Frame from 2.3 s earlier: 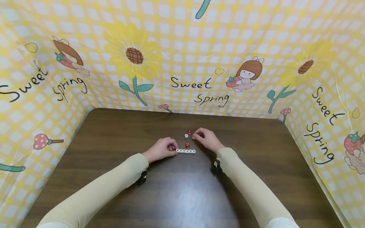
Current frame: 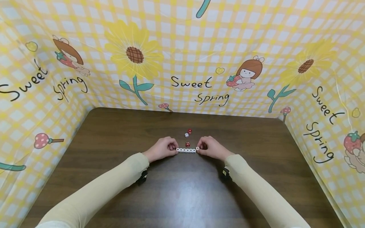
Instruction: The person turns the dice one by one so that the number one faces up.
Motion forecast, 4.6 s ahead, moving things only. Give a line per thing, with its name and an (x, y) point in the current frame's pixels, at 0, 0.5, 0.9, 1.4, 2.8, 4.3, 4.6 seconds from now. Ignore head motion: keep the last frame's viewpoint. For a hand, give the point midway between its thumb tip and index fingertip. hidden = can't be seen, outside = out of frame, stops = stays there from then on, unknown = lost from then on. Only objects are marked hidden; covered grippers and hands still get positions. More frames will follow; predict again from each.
red die: (188, 144) (188, 144) (188, 144) (188, 144) (174, 147) stops
left hand: (172, 150) (172, 151) (173, 146) (181, 143) (169, 146) stops

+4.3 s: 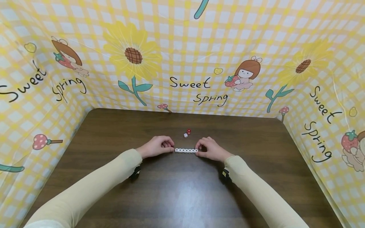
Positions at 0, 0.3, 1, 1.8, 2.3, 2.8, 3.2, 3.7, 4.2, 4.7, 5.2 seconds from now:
right hand: (190, 152) (190, 151) (190, 151) (189, 149) (188, 133) (182, 130) (182, 133) (184, 132) (184, 134) (186, 136) (185, 137)

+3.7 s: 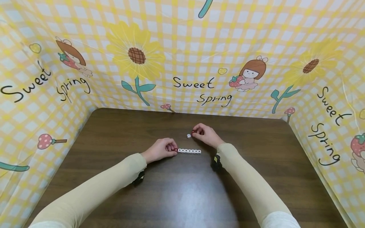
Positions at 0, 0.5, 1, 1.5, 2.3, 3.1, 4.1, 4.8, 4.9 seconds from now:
red die: (194, 132) (193, 134) (195, 135) (195, 137) (196, 138) (205, 149) stops
left hand: (171, 151) (171, 151) (171, 151) (171, 151) (171, 151) (171, 151) (172, 151) (174, 140) (176, 139)
right hand: (187, 133) (187, 134) (189, 137) (188, 137) (189, 138) (198, 150) stops

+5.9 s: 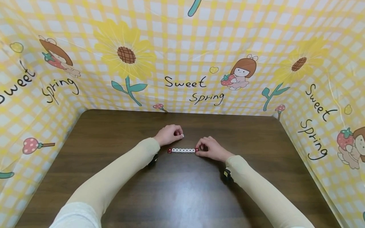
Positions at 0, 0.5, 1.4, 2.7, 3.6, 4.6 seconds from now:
white die: (182, 136) (182, 135) (182, 137) (173, 142) (166, 150) (167, 147)
left hand: (177, 135) (177, 135) (177, 138) (168, 143) (160, 151) (162, 147)

